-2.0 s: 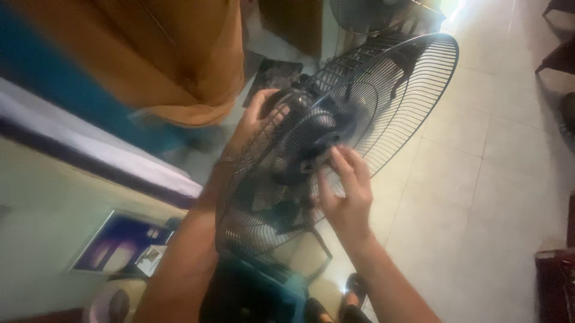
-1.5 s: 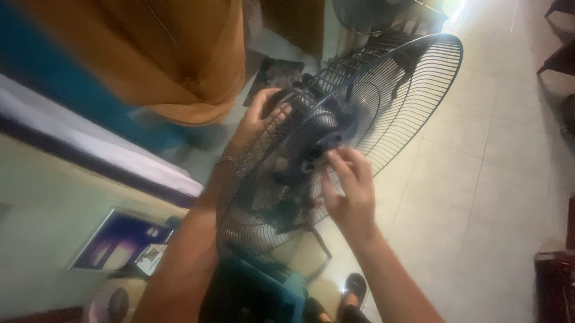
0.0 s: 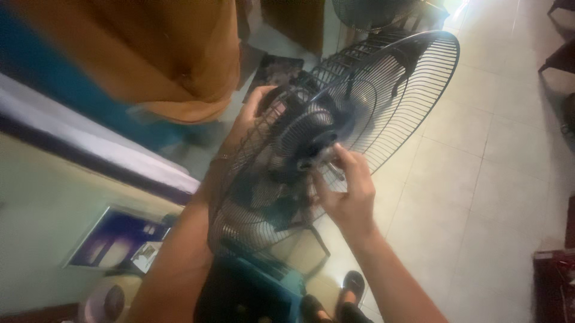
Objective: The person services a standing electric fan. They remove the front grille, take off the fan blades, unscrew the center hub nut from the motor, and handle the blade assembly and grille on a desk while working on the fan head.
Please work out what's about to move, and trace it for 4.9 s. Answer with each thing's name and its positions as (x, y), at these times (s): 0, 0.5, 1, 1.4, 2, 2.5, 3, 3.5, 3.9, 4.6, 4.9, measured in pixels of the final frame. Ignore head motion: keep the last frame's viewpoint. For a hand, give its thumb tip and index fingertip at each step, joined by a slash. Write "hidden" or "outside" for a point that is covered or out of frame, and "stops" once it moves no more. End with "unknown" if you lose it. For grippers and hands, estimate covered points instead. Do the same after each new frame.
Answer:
right hand: (316, 170)/(337, 145) (314, 169)/(335, 147) (307, 176)/(340, 141) (312, 192)/(334, 160) (349, 183)/(344, 161) (351, 182)/(345, 157) (333, 180)/(339, 155) (321, 167)/(335, 149) (325, 160)/(326, 158) (319, 161)/(333, 156) (323, 154)/(326, 158)

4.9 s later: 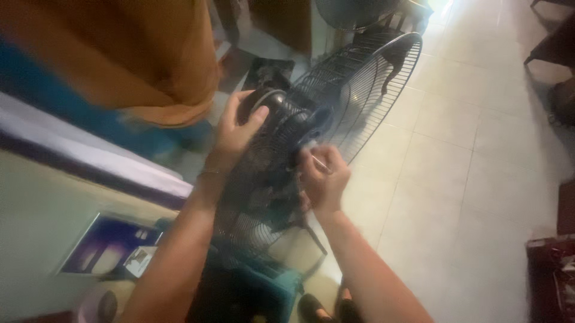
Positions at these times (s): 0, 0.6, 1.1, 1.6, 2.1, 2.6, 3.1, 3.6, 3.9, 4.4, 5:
black wire fan grille: (316, 145) (316, 143) (312, 137) (315, 134) (317, 130) (327, 125) (327, 131) (319, 126) (307, 128) (295, 147) (295, 147)
left hand: (263, 110)/(261, 95) (265, 103)/(261, 90) (258, 106)/(257, 94) (263, 103)/(259, 90) (266, 97)/(266, 87) (237, 96)/(222, 70) (222, 197)/(209, 166) (218, 196)/(201, 175) (220, 211)/(195, 190) (321, 302)/(282, 255) outside
right hand: (307, 149)/(311, 153) (307, 170)/(320, 141) (301, 166)/(311, 134) (301, 169)/(316, 137) (299, 164)/(317, 136) (324, 156)/(335, 130) (441, 48)/(438, 57) (446, 62)/(446, 71) (448, 61)/(443, 65) (414, 278)/(395, 240) outside

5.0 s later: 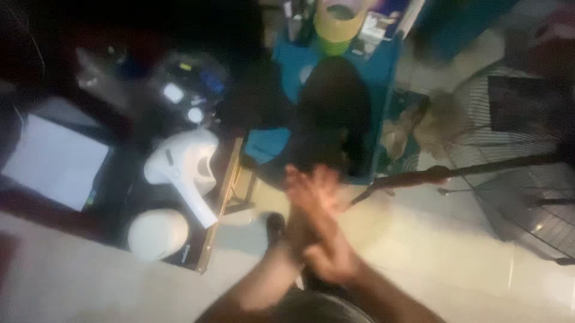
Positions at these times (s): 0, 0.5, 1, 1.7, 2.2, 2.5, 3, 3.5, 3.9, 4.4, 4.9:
black three-blade fan propeller: (301, 121) (301, 121) (300, 122) (242, 160) (286, 176) (301, 181) (307, 183) (304, 187) (290, 185) (293, 170) (292, 178)
small dark cleaning cloth: hidden (307, 116) (305, 115) (351, 140) (238, 150) (269, 107) (250, 133) (267, 94) (332, 97) (263, 143) (248, 101)
left hand: (279, 198)/(320, 152) (182, 151)/(236, 130) (241, 155)/(238, 140) (235, 167)/(236, 179) (271, 178)/(270, 168) (290, 187)/(287, 175) (297, 185)/(301, 175) (296, 191)/(288, 181) (280, 188)/(278, 165) (283, 177)/(275, 167) (279, 178)/(282, 166)
right hand: (311, 236)/(305, 182) (302, 134)/(312, 96) (294, 136)/(307, 100) (357, 146)/(361, 127) (271, 162)/(266, 146) (270, 124)/(263, 116) (276, 129)/(262, 115) (280, 130)/(261, 99) (330, 110)/(326, 98) (279, 133)/(276, 124) (253, 134)/(239, 117)

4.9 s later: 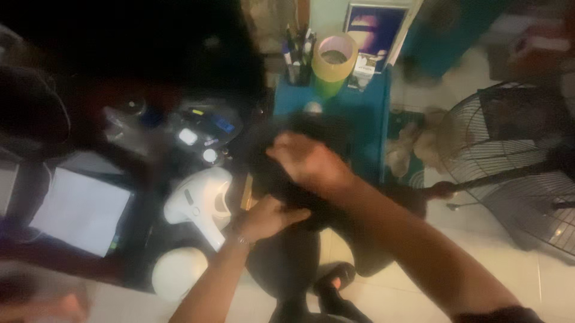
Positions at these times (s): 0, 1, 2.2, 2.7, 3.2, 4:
black three-blade fan propeller: (313, 212) (313, 232) (302, 226) (293, 204) (276, 196) (269, 198)
small dark cleaning cloth: (272, 148) (337, 145) (336, 153) (327, 130) (292, 173) (315, 149)
left hand: (304, 215)/(304, 203) (306, 230)/(301, 219) (294, 229)/(296, 211) (283, 210)/(281, 199) (266, 200)/(265, 192) (261, 202)/(262, 197)
right hand: (279, 177)/(265, 162) (347, 146)/(343, 128) (345, 171)/(344, 155) (344, 149)/(339, 137) (318, 179)/(317, 172) (325, 168)/(320, 153)

